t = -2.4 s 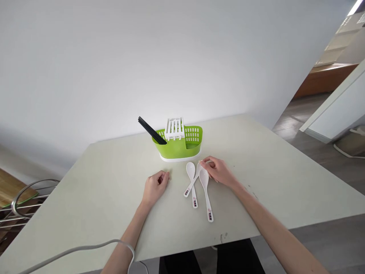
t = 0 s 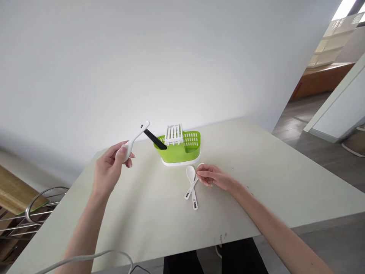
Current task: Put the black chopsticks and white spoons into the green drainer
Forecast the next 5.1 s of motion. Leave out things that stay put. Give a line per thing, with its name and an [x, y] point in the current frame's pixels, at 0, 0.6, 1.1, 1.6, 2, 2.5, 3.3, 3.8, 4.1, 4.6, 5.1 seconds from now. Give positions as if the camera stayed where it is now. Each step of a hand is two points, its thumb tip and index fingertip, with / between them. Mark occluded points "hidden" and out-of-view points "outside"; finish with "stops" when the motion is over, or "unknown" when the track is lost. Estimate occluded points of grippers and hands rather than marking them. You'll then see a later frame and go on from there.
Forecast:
white spoon: [134, 139] [154, 144] [152, 143] stops
white spoon: [193, 183] [193, 183] [193, 183] [193, 183] [193, 183] [195, 178] [194, 175] [193, 174] [194, 174] [202, 186] [212, 193]
left hand: [126, 147]/[131, 146] [154, 140]/[152, 146] [157, 139]/[146, 140] unknown
right hand: [198, 173]/[199, 177] [197, 175]/[196, 178] [197, 175]/[197, 178] [200, 162]/[203, 169] [202, 161]/[205, 167] [202, 164]/[203, 164] [203, 162]/[204, 165] [205, 160]/[203, 167] [203, 163]/[199, 171] [199, 176]/[199, 188] [197, 188]/[210, 193]

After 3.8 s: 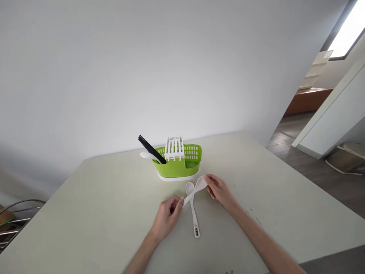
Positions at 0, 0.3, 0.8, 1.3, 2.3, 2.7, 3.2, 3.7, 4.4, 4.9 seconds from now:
white spoon: [193, 193] [194, 193] [202, 208] [214, 217] [128, 159] [142, 158] [151, 159] stops
left hand: [183, 200]/[179, 212] [188, 205]/[183, 215] [196, 221]/[190, 225] [199, 201]/[198, 204] [115, 166]/[118, 168] [129, 163]/[131, 157] [143, 163]/[148, 157] [144, 160]/[152, 156] [188, 198]/[186, 187] [192, 198]/[189, 184]
right hand: [204, 176]/[202, 183] [202, 180]/[198, 188] [199, 194]/[198, 208] [196, 209]/[210, 215] [198, 200]/[198, 206] [198, 199]/[198, 205] [196, 199]/[197, 204] [196, 199]/[198, 204] [196, 197]/[198, 202] [197, 195]/[198, 201]

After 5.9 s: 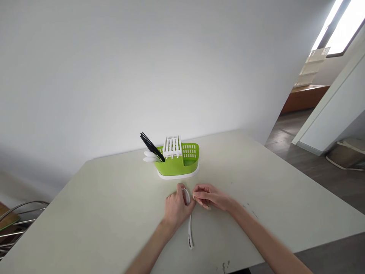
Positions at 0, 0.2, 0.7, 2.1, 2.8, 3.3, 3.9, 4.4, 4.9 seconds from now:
white spoon: [189, 216] [188, 217] [176, 204] [153, 157] [160, 161] stops
left hand: [190, 198]/[185, 190] [186, 195]/[185, 191] [172, 185]/[172, 182] [156, 156]/[150, 150] [162, 165]/[158, 159] [174, 191]/[170, 196] [171, 202]/[171, 207] stops

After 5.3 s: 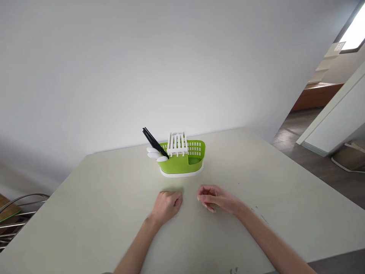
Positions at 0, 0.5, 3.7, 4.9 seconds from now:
green drainer: [180, 158] [180, 158] [180, 158] [186, 169]
left hand: [174, 200]/[173, 205] [174, 200]/[173, 205] [189, 195]/[199, 195] [172, 205]/[174, 213]

